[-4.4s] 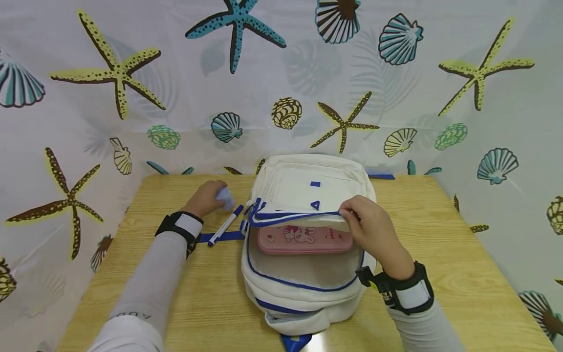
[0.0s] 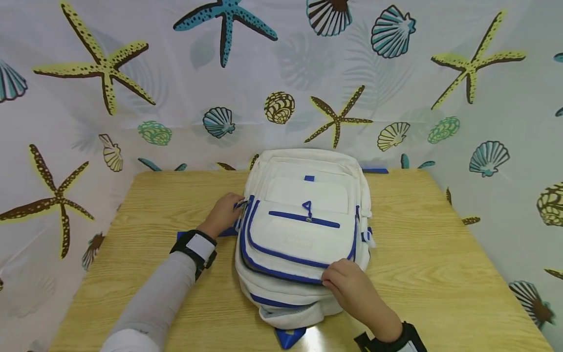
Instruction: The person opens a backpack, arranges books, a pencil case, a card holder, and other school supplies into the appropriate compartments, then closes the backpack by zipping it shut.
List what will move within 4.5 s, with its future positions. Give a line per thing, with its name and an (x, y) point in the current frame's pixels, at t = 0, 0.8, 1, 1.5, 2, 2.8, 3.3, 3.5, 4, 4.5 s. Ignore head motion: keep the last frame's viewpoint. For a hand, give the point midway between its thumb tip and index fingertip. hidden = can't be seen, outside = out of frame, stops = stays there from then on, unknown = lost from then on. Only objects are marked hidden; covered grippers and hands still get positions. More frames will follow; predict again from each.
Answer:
left hand: (247, 201) (246, 204) (247, 204) (246, 204) (241, 204) (243, 211) (240, 216) (239, 219) (237, 225) (236, 231)

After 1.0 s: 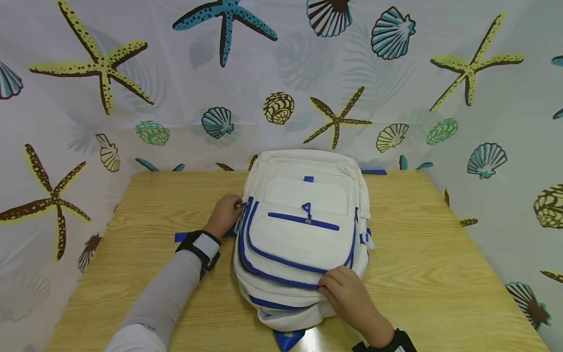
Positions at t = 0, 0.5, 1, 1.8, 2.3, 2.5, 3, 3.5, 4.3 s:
left hand: (246, 204) (245, 205) (240, 204) (241, 211) (239, 217) (238, 220) (236, 226) (235, 232) (235, 249)

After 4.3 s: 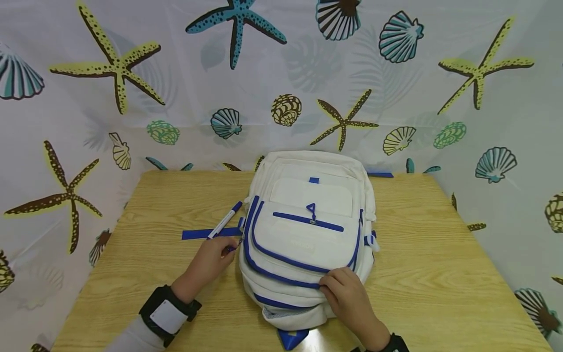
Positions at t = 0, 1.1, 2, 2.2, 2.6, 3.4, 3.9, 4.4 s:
left hand: (241, 247) (249, 266) (265, 278) (271, 281) (280, 285) (296, 289) (308, 292) (313, 294)

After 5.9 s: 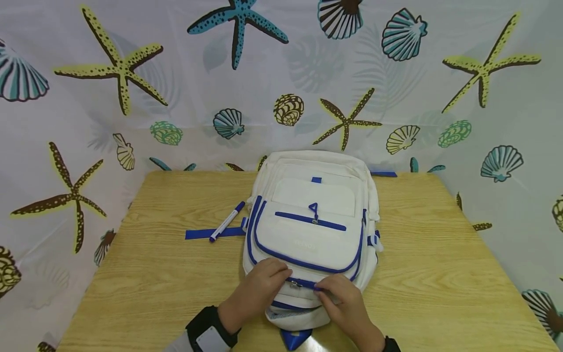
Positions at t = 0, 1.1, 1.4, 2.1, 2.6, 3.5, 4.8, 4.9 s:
right hand: (315, 284) (326, 285) (332, 286) (350, 284) (363, 284) (376, 272) (381, 249) (380, 247)

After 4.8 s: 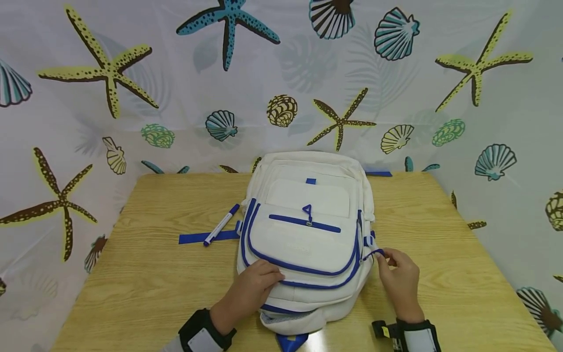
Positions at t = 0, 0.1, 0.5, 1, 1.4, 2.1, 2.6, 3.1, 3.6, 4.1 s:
right hand: (376, 250) (375, 248) (376, 241) (376, 231) (375, 222) (373, 215) (371, 209) (370, 204) stops

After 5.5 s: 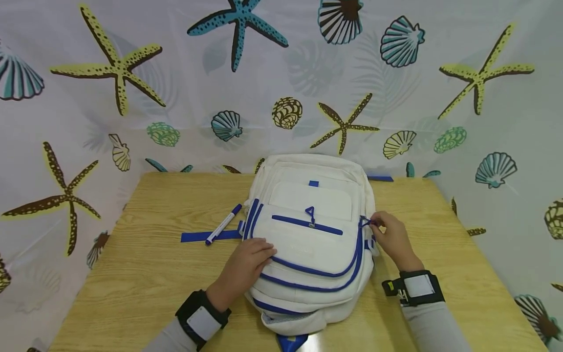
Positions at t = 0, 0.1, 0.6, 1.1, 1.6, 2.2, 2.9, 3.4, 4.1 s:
right hand: (368, 220) (369, 221) (372, 230) (369, 236) (369, 239) (370, 244) (369, 251) (367, 258) (360, 265)

